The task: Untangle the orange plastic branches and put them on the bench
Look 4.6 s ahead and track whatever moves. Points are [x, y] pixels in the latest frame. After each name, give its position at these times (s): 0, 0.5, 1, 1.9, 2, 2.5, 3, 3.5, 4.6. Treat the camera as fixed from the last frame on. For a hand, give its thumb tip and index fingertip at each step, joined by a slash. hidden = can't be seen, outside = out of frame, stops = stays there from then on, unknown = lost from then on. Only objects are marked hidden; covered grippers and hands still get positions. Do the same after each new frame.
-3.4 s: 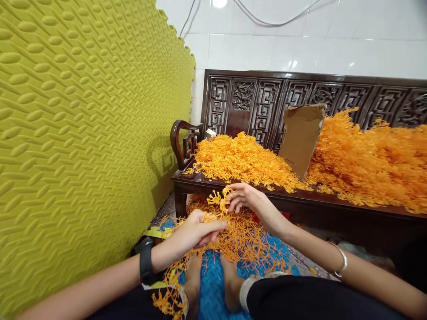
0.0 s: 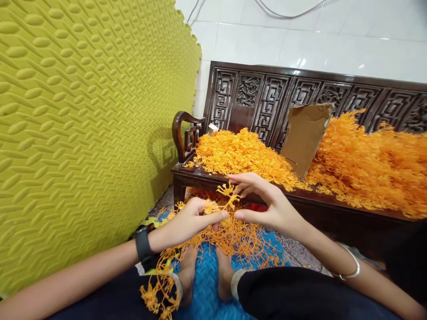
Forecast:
tangled orange plastic branches: [213, 208] [215, 215] [220, 209] [208, 206] [212, 208] [217, 213] [215, 218] [221, 211] [201, 239]
small orange plastic sprig: hidden hidden [250, 196] [287, 192] [293, 188] [292, 134] hidden hidden hidden
left hand: [229, 215]/[215, 232] [230, 224]/[212, 238] [231, 216]/[216, 231] [221, 208]/[204, 225] [220, 209]/[204, 226] [230, 219]/[213, 235] [230, 227]/[208, 238] [232, 219]/[210, 228] [219, 174]/[240, 186]
right hand: [236, 213]/[229, 179] [247, 214]/[245, 213] [251, 195]/[253, 199] [292, 183]/[292, 186] [293, 183]/[292, 183] [293, 142]/[290, 130] [244, 179]/[227, 188] [248, 195]/[249, 204] [255, 149]/[248, 156]

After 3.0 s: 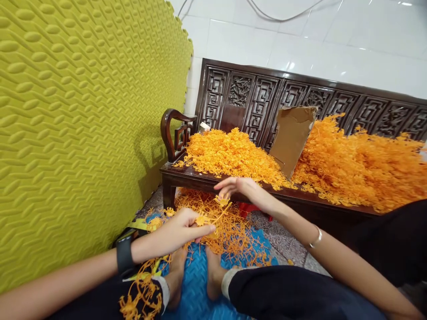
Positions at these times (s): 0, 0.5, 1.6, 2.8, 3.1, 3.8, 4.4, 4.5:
tangled orange plastic branches: [202, 220] [208, 213] [186, 243] [206, 218] [163, 227] [185, 225] [182, 238] [184, 240]
small orange plastic sprig: hidden hidden hidden [239, 207] [266, 192] [260, 149] hidden hidden
left hand: [217, 228]/[195, 240] [219, 220]/[197, 231] [206, 175]/[228, 188] [216, 221]/[201, 243] [189, 196]/[186, 216] [209, 190]/[219, 204] [189, 175]/[214, 186] [187, 174]/[219, 188]
right hand: [232, 180]/[216, 189] [236, 196]/[237, 205] [243, 150]/[238, 156] [246, 206]/[252, 217] [272, 190]/[268, 197] [259, 149]/[259, 152] [235, 139]/[235, 151] [221, 159]/[220, 167]

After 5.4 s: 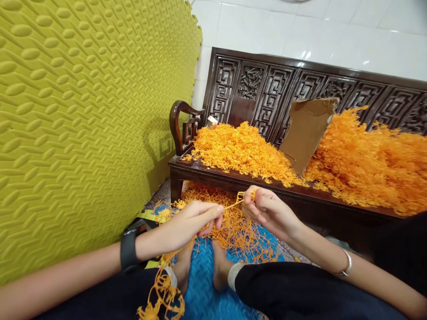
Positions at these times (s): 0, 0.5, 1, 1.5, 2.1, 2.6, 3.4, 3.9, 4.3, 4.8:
tangled orange plastic branches: [187, 236] [172, 231] [190, 224] [180, 233] [177, 268] [162, 264] [189, 242] [191, 243] [203, 217] [229, 194]
small orange plastic sprig: [252, 194] [350, 170] [267, 143] hidden hidden hidden hidden hidden hidden hidden
left hand: [225, 205]/[221, 231] [201, 192]/[208, 210] [205, 195]/[210, 187] [206, 195]/[206, 197] [222, 260]/[219, 264] [210, 253]/[205, 259] [216, 189]/[215, 192] [201, 174]/[203, 176] [170, 154]/[197, 179] [220, 191]/[222, 216]
right hand: [253, 193]/[247, 205] [336, 170]/[338, 163] [261, 147]/[265, 141] [200, 205]/[197, 207] [234, 266]/[244, 272] [257, 268]/[259, 276] [248, 168]/[248, 166] [205, 243]/[201, 227] [222, 214]/[223, 209] [242, 188]/[240, 189]

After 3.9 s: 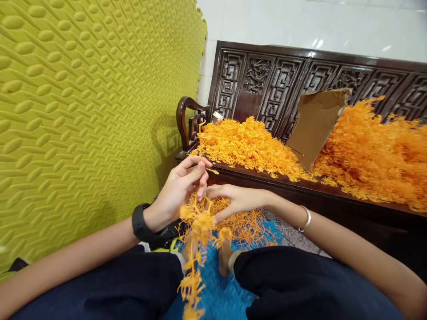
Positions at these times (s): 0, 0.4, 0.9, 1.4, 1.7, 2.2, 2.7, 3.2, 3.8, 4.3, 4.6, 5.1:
tangled orange plastic branches: [199, 227] [210, 204] [234, 184] [218, 168] [217, 169] [208, 175] [202, 180] [222, 185] [215, 182] [212, 190] [216, 190] [209, 183]
small orange plastic sprig: hidden hidden hidden hidden hidden [245, 195] [300, 164] [288, 145] hidden hidden hidden hidden
left hand: [208, 164]/[209, 166] [179, 145]/[204, 169] [225, 181]/[227, 205] [210, 176]/[201, 176] [204, 176]/[196, 177] [198, 169]/[189, 188] [192, 170]/[173, 190] [211, 179]/[190, 198] [207, 175]/[190, 195] [208, 182]/[187, 202] [218, 191]/[197, 208] [209, 179]/[189, 197]
right hand: [212, 228]/[208, 215] [227, 203]/[228, 200] [246, 179]/[245, 180] [247, 179]/[241, 166] [248, 184]/[249, 163] [242, 206]/[242, 196] [303, 161]/[303, 166] [282, 149]/[287, 144] [245, 171]/[232, 182] [249, 200]/[245, 207] [253, 180]/[252, 192] [291, 151]/[284, 160]

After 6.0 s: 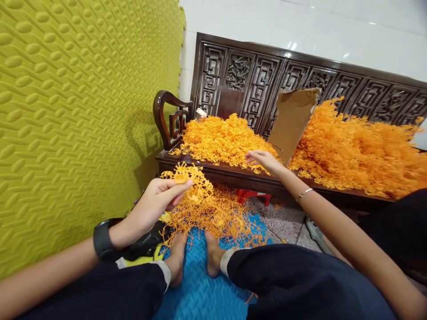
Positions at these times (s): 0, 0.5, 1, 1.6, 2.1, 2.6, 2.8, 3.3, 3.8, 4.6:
tangled orange plastic branches: [192, 185] [191, 189] [193, 192] [202, 200] [202, 198] [202, 197] [203, 197] [197, 197] [195, 195] [201, 197]
left hand: [193, 183]/[171, 204] [190, 182]/[170, 204] [190, 185]/[168, 207] [202, 217]/[183, 231] [204, 217]/[183, 229] unknown
right hand: [248, 153]/[245, 160] [226, 197]/[203, 218] [217, 213]/[216, 227] [220, 193]/[223, 201] [224, 185]/[230, 193] [253, 175]/[255, 185] [256, 164]/[263, 170] [257, 165]/[261, 160] [215, 200]/[196, 172] [214, 201]/[212, 186]

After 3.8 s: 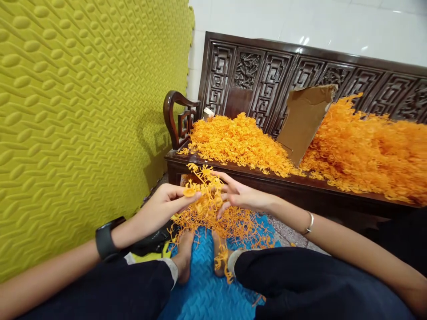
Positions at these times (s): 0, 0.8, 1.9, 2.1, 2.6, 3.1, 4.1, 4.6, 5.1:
tangled orange plastic branches: [206, 194] [211, 196] [228, 195] [230, 193] [229, 189] [231, 182] [224, 176] [215, 164] [220, 160]
small orange plastic sprig: hidden hidden [235, 175] [241, 174] [246, 171] [253, 169] [239, 133] hidden hidden
left hand: [201, 196]/[177, 211] [210, 206]/[187, 219] [223, 206]/[201, 220] [223, 205]/[202, 219] [228, 200]/[207, 216] [235, 193]/[215, 210] [216, 164]/[210, 185] [210, 155]/[208, 174] [224, 153]/[213, 181]
right hand: [227, 200]/[206, 171] [225, 201]/[223, 185] [241, 176]/[242, 184] [246, 177]/[249, 184] [253, 172]/[254, 179] [255, 161]/[254, 168] [238, 130]/[233, 135] [227, 123]/[222, 124] unknown

